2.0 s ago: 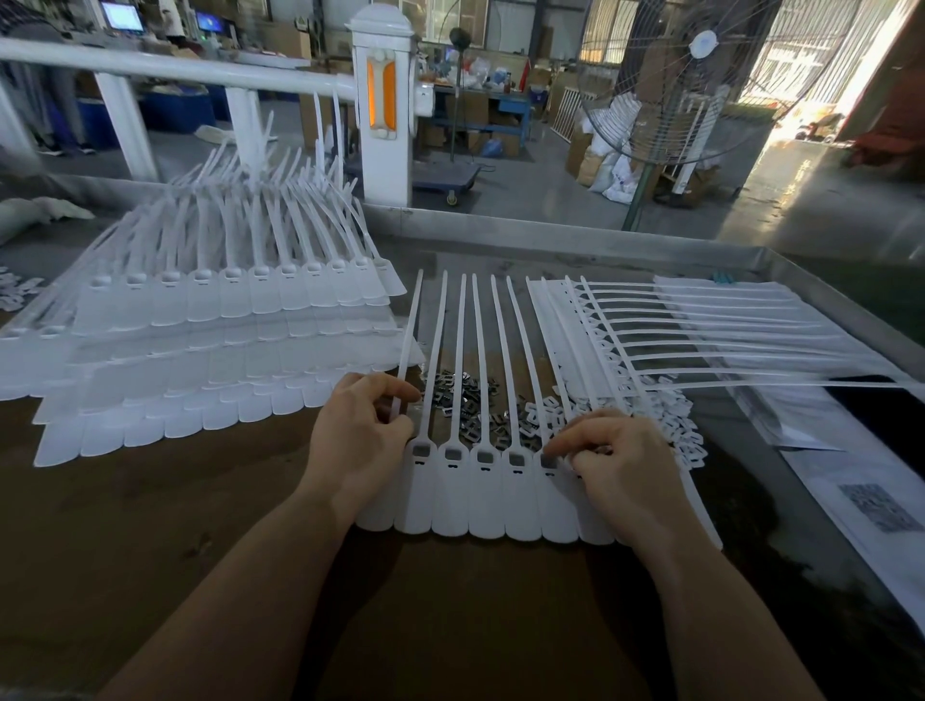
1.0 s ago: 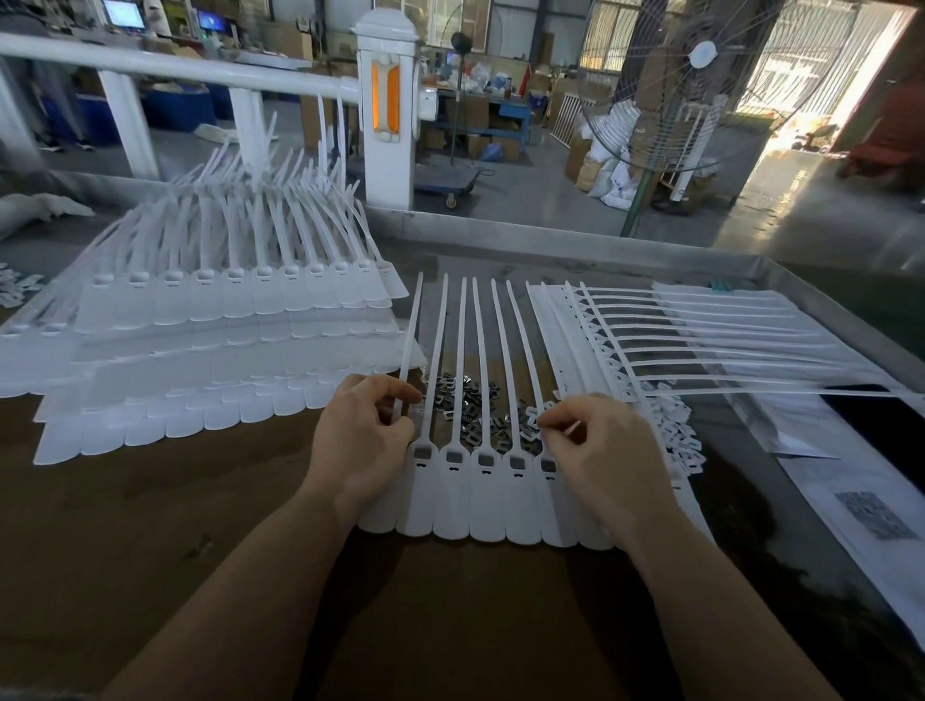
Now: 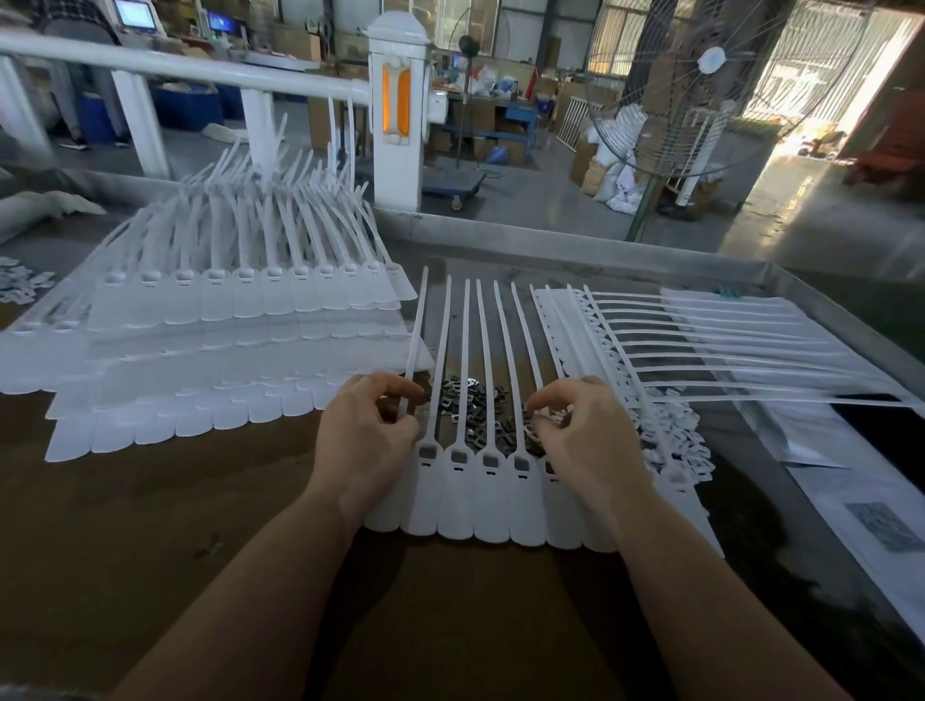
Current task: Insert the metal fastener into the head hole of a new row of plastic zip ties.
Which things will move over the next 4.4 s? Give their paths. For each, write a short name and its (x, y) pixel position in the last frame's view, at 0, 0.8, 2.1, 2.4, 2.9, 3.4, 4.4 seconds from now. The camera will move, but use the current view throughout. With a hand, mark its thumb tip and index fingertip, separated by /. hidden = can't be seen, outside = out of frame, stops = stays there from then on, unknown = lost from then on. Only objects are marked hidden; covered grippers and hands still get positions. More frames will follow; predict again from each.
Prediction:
small metal fastener: hidden hidden (516, 408) (569, 410) (592, 454) (589, 457) (586, 469)
right hand: (532, 409)/(523, 399) (515, 416)/(502, 411) (515, 397)/(512, 406) (567, 402)/(560, 413) (592, 451)/(591, 459) (589, 451)/(591, 460) (612, 457)/(589, 464)

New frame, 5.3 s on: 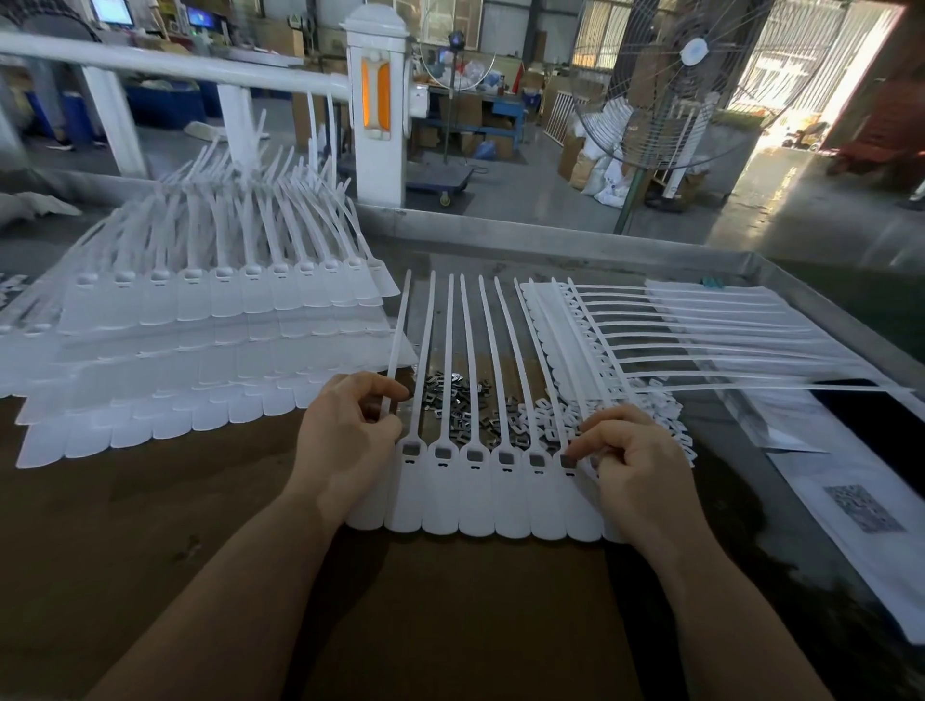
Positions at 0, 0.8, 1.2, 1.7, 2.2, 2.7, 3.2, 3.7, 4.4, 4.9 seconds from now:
small metal fastener: hidden hidden hidden hidden (510, 410) (559, 400) (576, 438) (574, 458) (575, 461) hidden
left hand: (392, 409)/(409, 388) (393, 410)/(410, 387) (394, 409)/(412, 387) (393, 411)/(410, 389) (394, 410)/(412, 388) (372, 400)/(383, 373) stops
right hand: (597, 448)/(564, 462) (601, 448)/(566, 463) (592, 442)/(566, 440) (513, 406)/(506, 395) (516, 398)/(508, 395) (567, 397)/(552, 384) (572, 438)/(571, 441) (571, 454)/(573, 460) (576, 427)/(559, 420) (491, 402)/(483, 396)

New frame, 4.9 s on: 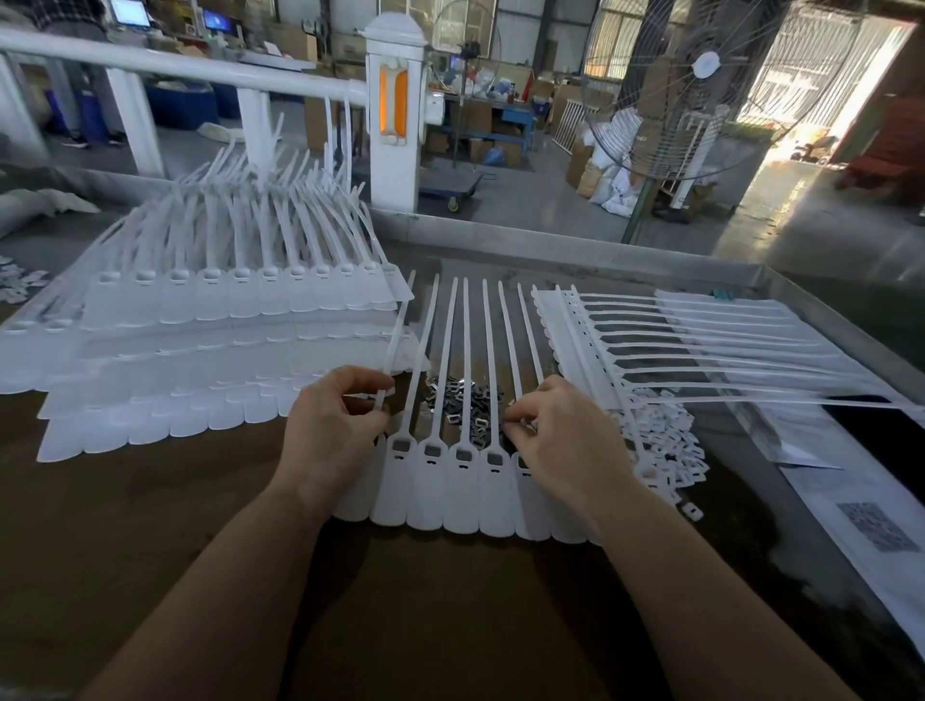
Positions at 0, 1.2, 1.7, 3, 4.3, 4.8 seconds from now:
small metal fastener: hidden (508, 413) (514, 403) (627, 427) (618, 462) (617, 463)
right hand: (503, 408)/(495, 401) (507, 408)/(500, 406) (523, 397)/(512, 392) (629, 433)/(623, 415) (611, 460)/(615, 463) (612, 460)/(611, 455)

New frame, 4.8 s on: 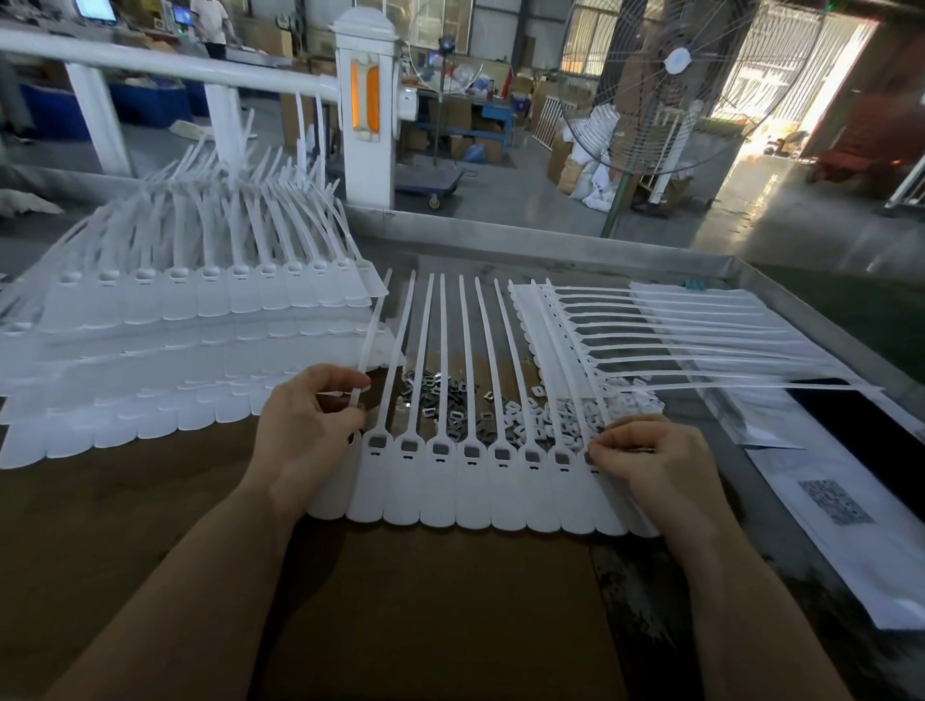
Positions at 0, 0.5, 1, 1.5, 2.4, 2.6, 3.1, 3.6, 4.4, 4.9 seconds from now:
small metal fastener: hidden hidden hidden hidden hidden hidden hidden (485, 419) (544, 393) (538, 394)
right hand: (585, 449)/(584, 444) (625, 447)/(594, 435) (630, 445)/(589, 454) (632, 448)/(591, 459) (484, 405)/(477, 396) (479, 408)/(475, 400) (482, 411)/(478, 406) (482, 413)/(479, 410) (553, 394)/(539, 370) (544, 392)/(530, 378)

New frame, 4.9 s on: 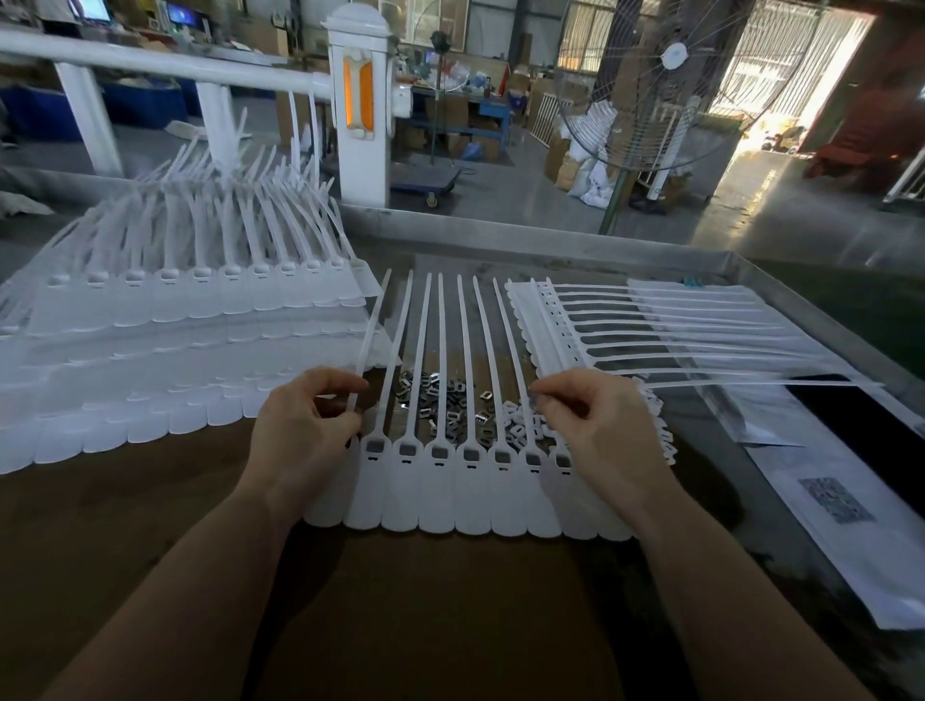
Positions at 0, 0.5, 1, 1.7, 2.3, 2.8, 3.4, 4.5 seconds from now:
small metal fastener: (533, 393) (514, 399) (602, 430) (624, 450) (620, 461) (619, 457) (623, 462) (635, 448)
right hand: (540, 391)/(525, 377) (522, 394)/(508, 386) (603, 434)/(600, 426) (633, 445)/(623, 452) (628, 454)/(624, 461) (624, 454)/(622, 455) (669, 461)/(637, 444) (640, 451)/(636, 440)

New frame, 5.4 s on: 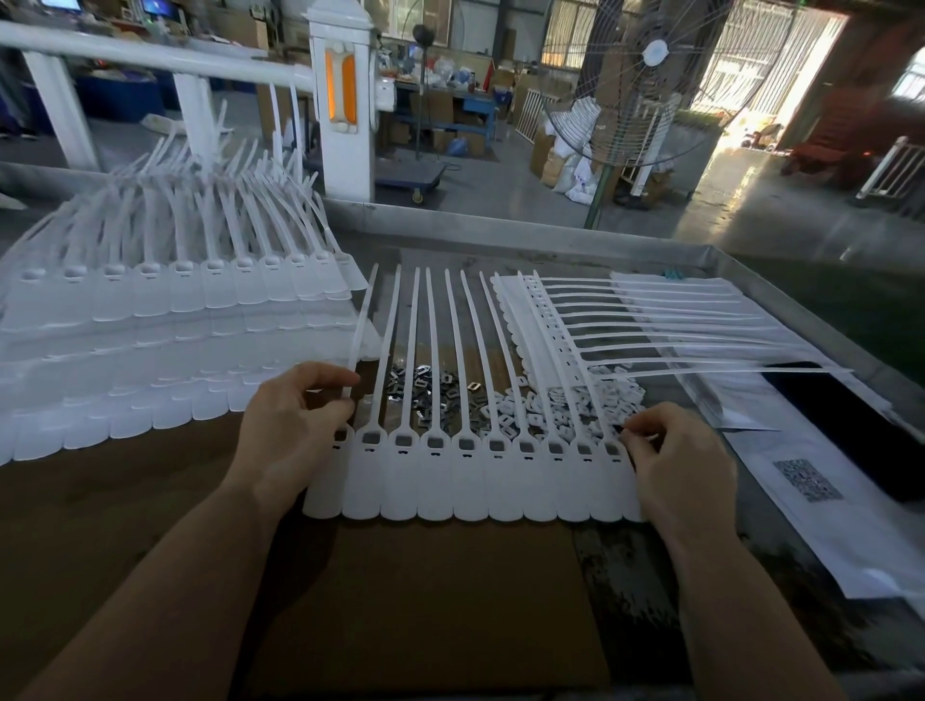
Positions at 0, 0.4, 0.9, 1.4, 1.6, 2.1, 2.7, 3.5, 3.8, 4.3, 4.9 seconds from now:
small metal fastener: (619, 429) (542, 401) (399, 413) (403, 411) (404, 416) (362, 386) (359, 397) (361, 434) (357, 425) stops
left hand: (347, 391)/(362, 369) (357, 393)/(370, 371) (353, 392)/(368, 377) (400, 411)/(412, 404) (406, 420)/(414, 411) (351, 380)/(369, 379) (352, 393)/(368, 384) (362, 423)/(369, 420) (365, 432)/(368, 407) (354, 421)/(376, 409) (353, 424)/(377, 409)
right hand: (627, 431)/(626, 426) (545, 405)/(535, 391) (399, 410)/(392, 403) (405, 420)/(400, 414) (402, 419)/(399, 417) (406, 419)/(398, 413) (370, 453)/(380, 440) (382, 443)/(382, 435) stops

